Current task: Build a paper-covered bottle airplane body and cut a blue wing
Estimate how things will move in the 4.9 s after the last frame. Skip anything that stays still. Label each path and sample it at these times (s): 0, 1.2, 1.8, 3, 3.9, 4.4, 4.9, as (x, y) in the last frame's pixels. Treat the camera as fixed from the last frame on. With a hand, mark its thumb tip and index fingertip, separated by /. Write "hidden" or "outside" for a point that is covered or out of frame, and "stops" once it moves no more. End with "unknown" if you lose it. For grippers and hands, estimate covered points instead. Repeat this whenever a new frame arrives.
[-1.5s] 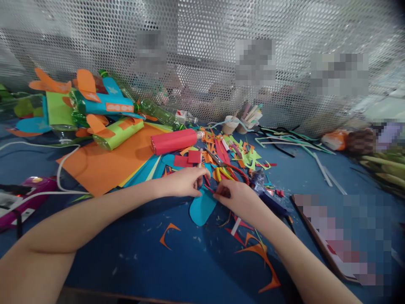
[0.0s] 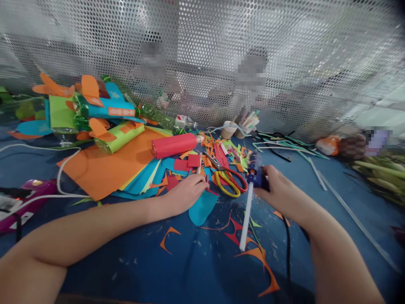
dark blue hot glue gun: (256, 176) (237, 185) (236, 185) (242, 190) (254, 191) (258, 191) (260, 190)
rounded blue paper wing: (203, 208) (210, 195) (211, 195) (211, 196) (211, 194) (208, 200) (200, 202)
thin red paper strip: (213, 192) (213, 192) (213, 192) (213, 192) (213, 192) (217, 201) (211, 186)
left hand: (206, 189)/(210, 191) (205, 211)/(210, 207) (206, 211)/(213, 206) (206, 212)/(213, 208) (204, 208)/(212, 204) (202, 198)/(207, 199) (205, 185)/(208, 184)
right hand: (253, 185)/(257, 177) (226, 191)/(238, 207) (225, 192)/(231, 204) (231, 198)/(233, 205) unknown

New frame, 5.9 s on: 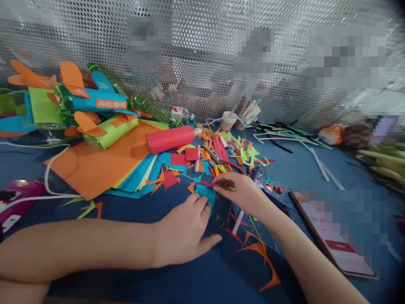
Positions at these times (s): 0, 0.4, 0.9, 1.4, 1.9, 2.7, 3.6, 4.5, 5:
rounded blue paper wing: (206, 197) (210, 200) (209, 203) (209, 205) (209, 204) (206, 210) stops
left hand: (221, 238)/(211, 207) (222, 250)/(213, 211) (221, 246)/(214, 206) (221, 247)/(214, 207) (221, 242)/(215, 207) (207, 188)/(208, 184) (207, 189)/(208, 187) (202, 188)/(205, 186) (202, 188)/(203, 192)

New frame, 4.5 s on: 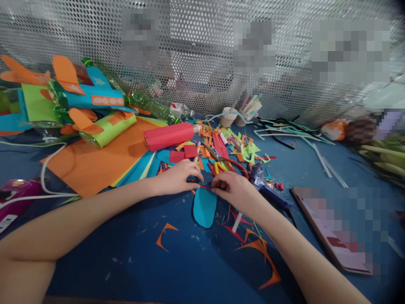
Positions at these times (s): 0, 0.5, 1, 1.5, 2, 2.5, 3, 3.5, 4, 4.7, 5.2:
rounded blue paper wing: (204, 207) (205, 207) (205, 207) (206, 205) (205, 191) (204, 185) (204, 188) (205, 189) stops
thin red paper strip: (206, 187) (206, 187) (211, 189) (209, 185) (210, 173) (211, 169) stops
left hand: (202, 186)/(205, 183) (201, 186)/(203, 190) (201, 188)/(200, 190) (202, 186)/(202, 188) (205, 177)/(206, 170) (204, 172)/(205, 166) (204, 172)/(205, 170) (205, 172)/(206, 172) (206, 173)/(206, 174) (206, 171)/(206, 170) (207, 171)/(207, 170)
right hand: (216, 188)/(213, 188) (216, 188)/(209, 191) (225, 190)/(218, 194) (220, 188)/(214, 186) (222, 176)/(219, 176) (221, 174)/(216, 174) (220, 175)/(218, 176) (219, 176)/(217, 175) (219, 176)/(219, 179) (226, 169)/(220, 171) (222, 175)/(220, 176)

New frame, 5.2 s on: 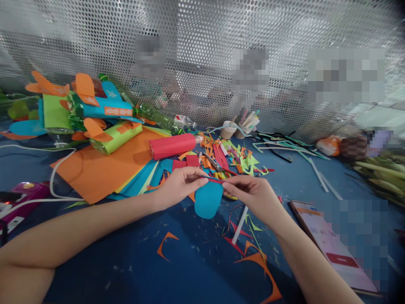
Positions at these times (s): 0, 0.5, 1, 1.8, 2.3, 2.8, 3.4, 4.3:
rounded blue paper wing: (208, 200) (207, 200) (206, 198) (212, 206) (212, 196) (213, 195) (213, 191) (205, 186)
left hand: (209, 181)/(209, 180) (209, 182)/(211, 180) (208, 183)/(212, 177) (210, 184)/(205, 184) (207, 185)/(211, 185) (206, 179)/(210, 178) (204, 176)/(207, 174) (187, 163)/(190, 160)
right hand: (223, 186)/(221, 186) (220, 188)/(217, 186) (221, 187)/(217, 185) (224, 188)/(217, 184) (221, 187)/(215, 183) (227, 185)/(216, 177) (227, 182)/(225, 177) (220, 183)/(216, 179)

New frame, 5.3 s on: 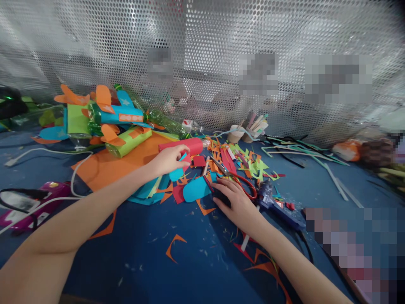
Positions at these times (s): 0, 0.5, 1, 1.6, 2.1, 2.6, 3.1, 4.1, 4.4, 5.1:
dark blue hot glue gun: (268, 199) (268, 199) (268, 199) (268, 199) (268, 201) (266, 188) (242, 198) (239, 200) stops
rounded blue paper wing: (177, 171) (205, 184) (211, 216) (221, 216) (224, 221) (225, 223) (227, 226) stops
left hand: (188, 164)/(190, 154) (206, 174)/(208, 171) (215, 210)/(219, 191) (230, 255)/(227, 222) (232, 267)/(231, 229) (231, 270)/(232, 227) (232, 271)/(227, 225) stops
right hand: (217, 196)/(210, 185) (229, 183)/(225, 181) (224, 199)/(220, 195) (232, 191)/(223, 191) (275, 210)/(274, 207) (255, 193)/(256, 183) (232, 205)/(233, 214) (231, 209)/(232, 217) (234, 210)/(233, 214) (232, 209)/(241, 225)

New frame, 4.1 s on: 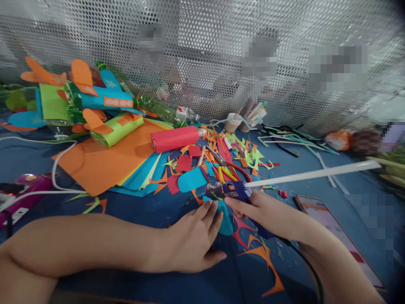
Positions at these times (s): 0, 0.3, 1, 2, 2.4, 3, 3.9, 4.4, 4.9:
dark blue hot glue gun: (237, 190) (238, 191) (238, 192) (254, 189) hidden hidden hidden (258, 180) (258, 180)
rounded blue paper wing: (223, 217) (223, 217) (224, 217) (222, 213) (220, 212) (217, 211) stops
thin red paper strip: hidden hidden hidden hidden hidden hidden (221, 172) (211, 193) (209, 194)
left hand: (226, 257)/(222, 213) (226, 257)/(222, 214) (225, 256)/(222, 215) (226, 257)/(222, 214) (226, 257)/(224, 215) (227, 256)/(223, 220) (227, 260)/(221, 224) stops
right hand: (228, 199)/(228, 206) (230, 200)/(228, 204) (228, 200)/(236, 214) (246, 203)/(242, 199) unknown

